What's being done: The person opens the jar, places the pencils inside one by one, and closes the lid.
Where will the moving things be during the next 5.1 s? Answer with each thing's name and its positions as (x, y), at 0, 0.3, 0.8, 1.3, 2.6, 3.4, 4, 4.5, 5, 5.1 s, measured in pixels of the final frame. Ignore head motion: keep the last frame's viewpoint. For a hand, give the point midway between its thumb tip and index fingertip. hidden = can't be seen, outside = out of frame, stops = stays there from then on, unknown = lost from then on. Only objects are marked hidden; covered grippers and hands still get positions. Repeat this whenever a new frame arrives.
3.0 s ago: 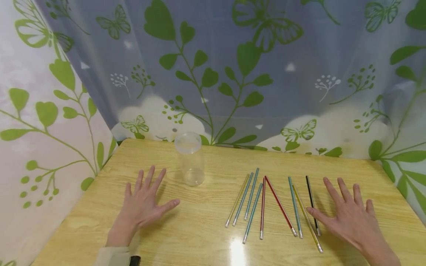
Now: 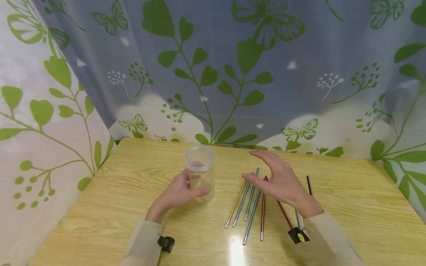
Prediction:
right hand: (246, 163) (236, 161) (223, 159) (209, 158) (199, 160) (198, 156) stops

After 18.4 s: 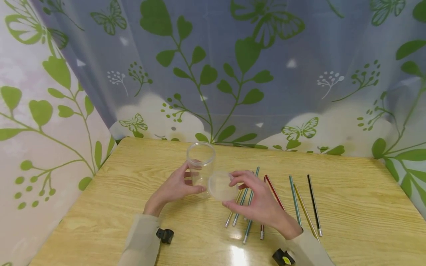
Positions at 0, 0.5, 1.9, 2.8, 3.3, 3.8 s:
translucent round jar lid: (223, 186) (222, 202) (209, 221) stops
right hand: (227, 192) (227, 206) (214, 221) (217, 217) (233, 206) (252, 193)

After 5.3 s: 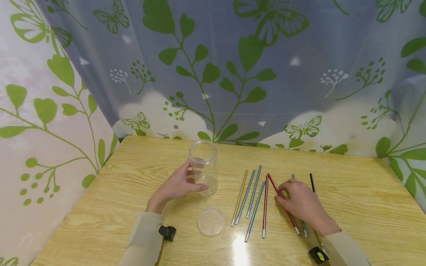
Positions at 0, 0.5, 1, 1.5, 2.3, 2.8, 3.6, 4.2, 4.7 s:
red pencil: (284, 204) (283, 206) (284, 200) (284, 195) (288, 180) (287, 170) (277, 150) (266, 137) (258, 126)
right hand: (273, 193) (274, 194) (274, 189) (275, 181) (281, 165) (283, 156) (276, 140) (267, 127) (261, 117)

